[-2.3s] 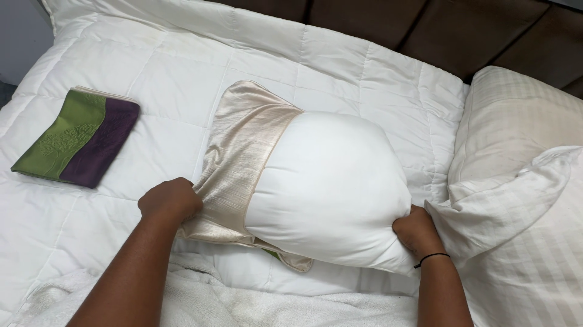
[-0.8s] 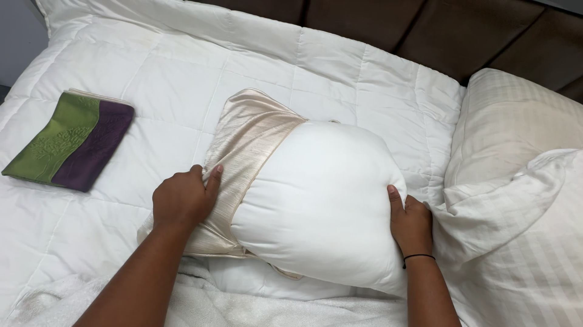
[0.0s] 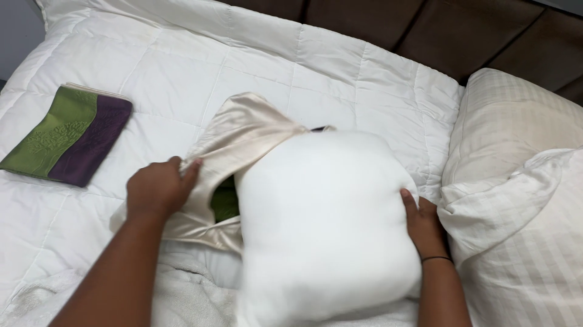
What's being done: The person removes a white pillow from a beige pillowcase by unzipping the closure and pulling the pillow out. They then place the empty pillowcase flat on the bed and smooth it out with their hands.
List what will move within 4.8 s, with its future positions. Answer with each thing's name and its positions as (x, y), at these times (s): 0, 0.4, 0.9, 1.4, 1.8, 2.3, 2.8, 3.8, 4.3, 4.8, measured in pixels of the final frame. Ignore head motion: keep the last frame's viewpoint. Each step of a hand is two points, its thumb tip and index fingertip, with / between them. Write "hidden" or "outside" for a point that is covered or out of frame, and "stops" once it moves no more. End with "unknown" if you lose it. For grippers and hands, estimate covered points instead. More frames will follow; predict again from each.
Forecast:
white square pillow: (326, 225) (325, 229) (326, 229) (322, 223) (322, 225) (319, 225) (322, 222) (302, 190) (301, 190) (298, 193)
beige satin pillowcase: (223, 168) (224, 170) (227, 166) (209, 171) (312, 214) stops
left hand: (198, 162)/(178, 175) (210, 173)/(189, 180) (252, 179)/(253, 167) (232, 170)/(222, 145) (241, 167)/(223, 143) (244, 155)/(230, 160) (264, 207)/(250, 202) (261, 172)/(217, 152) (259, 171)/(217, 153) (256, 170)/(219, 151)
right hand: (400, 191)/(408, 211) (399, 195)/(398, 207) (391, 188)/(400, 177) (382, 189)/(397, 178) (383, 189)/(398, 180) (390, 187)/(398, 191) (394, 185)/(393, 190) (363, 189)/(385, 183) (371, 187)/(382, 182) (367, 190)/(382, 182)

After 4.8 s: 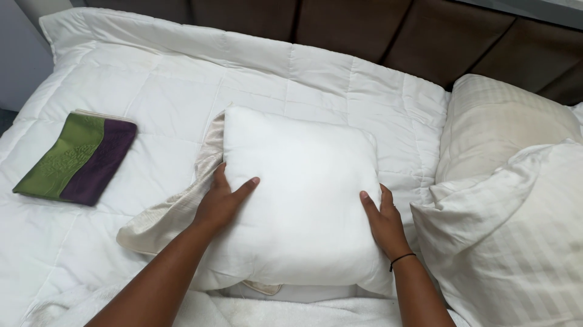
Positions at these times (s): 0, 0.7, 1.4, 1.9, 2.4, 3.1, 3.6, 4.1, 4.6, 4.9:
white square pillow: (296, 200) (329, 235) outside hidden hidden outside hidden hidden hidden hidden
beige satin pillowcase: (178, 215) (178, 215) (178, 215) (178, 215) (178, 215) (178, 215) (178, 215) (178, 215) (178, 215) (278, 219)
left hand: (255, 179)/(220, 164) (252, 199)/(219, 158) outside/(436, 209) outside outside outside outside outside (274, 240)/(255, 203) (225, 206)/(204, 191)
right hand: (361, 194)/(377, 186) (434, 223)/(432, 201) outside unknown

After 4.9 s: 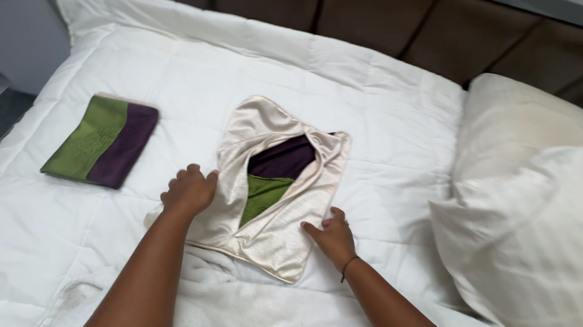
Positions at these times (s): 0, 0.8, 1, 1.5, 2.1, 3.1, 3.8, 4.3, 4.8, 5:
beige satin pillowcase: (269, 191) (288, 190) (292, 194) (287, 189) (273, 178) (277, 185) (275, 181) stops
left hand: (219, 178)/(200, 166) (230, 194)/(218, 184) (228, 175)/(216, 176) (220, 142)/(215, 134) (218, 171)/(185, 160) (271, 190)/(261, 178) (293, 194)/(288, 191) (296, 218)/(298, 180) (289, 185)/(294, 168) (307, 152)/(298, 141)
right hand: (300, 224)/(332, 206) (361, 208)/(373, 204) (358, 204)/(370, 196) (344, 137)/(346, 137) (341, 171)/(352, 180) (316, 187)/(335, 174) (313, 189)/(323, 171) (307, 196)/(308, 170) (291, 223)/(301, 214) (289, 227)/(301, 224)

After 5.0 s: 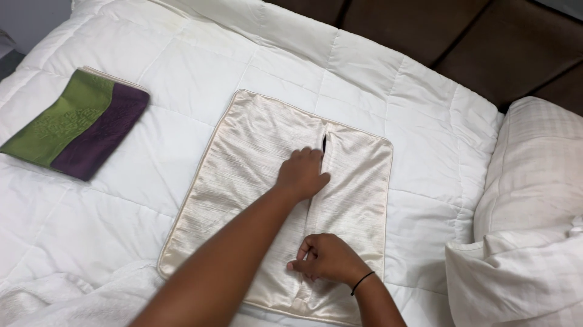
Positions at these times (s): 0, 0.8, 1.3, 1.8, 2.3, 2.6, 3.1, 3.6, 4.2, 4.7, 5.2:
left hand: (326, 178)/(317, 161) (323, 138)/(318, 123) (352, 198)/(358, 149) (387, 308)/(388, 266) outside (350, 237)/(345, 213) (349, 235)/(337, 198) (348, 231)/(338, 197) (348, 229)/(336, 198) (348, 228)/(337, 192) (350, 235)/(339, 196)
right hand: (290, 268)/(305, 265) (331, 266)/(322, 258) (346, 302)/(354, 301) (367, 214)/(361, 195) (345, 209)/(358, 186) (360, 205)/(362, 187) (357, 202)/(373, 179) (338, 185)/(344, 162) (327, 161)/(335, 141) (344, 160)/(356, 142) (343, 190)/(355, 168)

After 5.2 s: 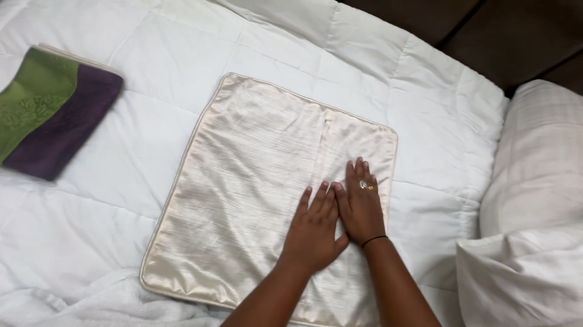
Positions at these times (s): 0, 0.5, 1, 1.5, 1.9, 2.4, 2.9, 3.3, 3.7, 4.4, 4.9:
left hand: (349, 232)/(337, 190) (328, 266)/(329, 221) (283, 299)/(301, 254) (231, 293)/(207, 302) (242, 249)/(226, 250) (258, 241)/(246, 250) (245, 199)/(218, 161) (273, 233)/(257, 182) (287, 249)/(289, 198) (281, 243)/(281, 194) (277, 239)/(291, 204)
right hand: (343, 183)/(355, 159) (343, 236)/(360, 204) (345, 314)/(365, 250) (295, 287)/(311, 281) (266, 278)/(262, 276) (256, 285)/(255, 287) (255, 285)/(256, 283) (266, 271)/(262, 270) (304, 239)/(303, 215) (284, 243)/(298, 209) (313, 237)/(332, 203)

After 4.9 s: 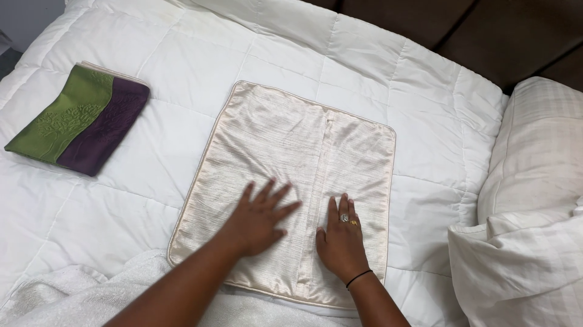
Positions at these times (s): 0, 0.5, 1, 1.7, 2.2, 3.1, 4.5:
left hand: (287, 230)/(299, 198) (282, 304)/(306, 227) (267, 204)/(258, 164) (253, 200)/(242, 156) (253, 203)/(233, 150) (256, 201)/(225, 146) (255, 202)/(224, 148)
right hand: (320, 229)/(336, 197) (312, 231)/(333, 198) (291, 241)/(299, 202) (256, 192)/(258, 168) (262, 148)/(281, 126) (259, 115)/(280, 97) (252, 154)/(271, 129)

